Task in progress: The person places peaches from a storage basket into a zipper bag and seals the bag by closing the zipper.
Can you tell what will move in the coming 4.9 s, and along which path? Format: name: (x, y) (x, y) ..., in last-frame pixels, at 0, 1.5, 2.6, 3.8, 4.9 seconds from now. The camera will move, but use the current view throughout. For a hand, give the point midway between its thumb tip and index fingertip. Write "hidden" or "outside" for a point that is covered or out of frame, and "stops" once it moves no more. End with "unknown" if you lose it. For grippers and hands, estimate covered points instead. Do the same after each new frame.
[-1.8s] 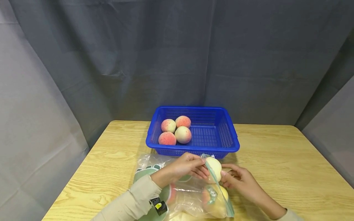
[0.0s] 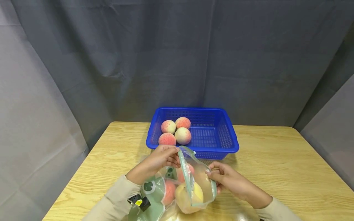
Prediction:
clear zipper bag with green cartoon print: (174, 187) (172, 174) (192, 188) (192, 189) (190, 190)
left hand: (186, 153) (166, 135) (214, 165) (216, 173) (213, 175)
right hand: (211, 173) (213, 160) (234, 185) (236, 154) (222, 130)

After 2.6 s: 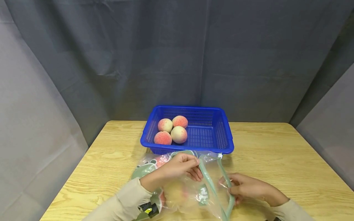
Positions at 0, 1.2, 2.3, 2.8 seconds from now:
left hand: (205, 165) (207, 173) (204, 175) unknown
right hand: (226, 186) (231, 154) (215, 129) unknown

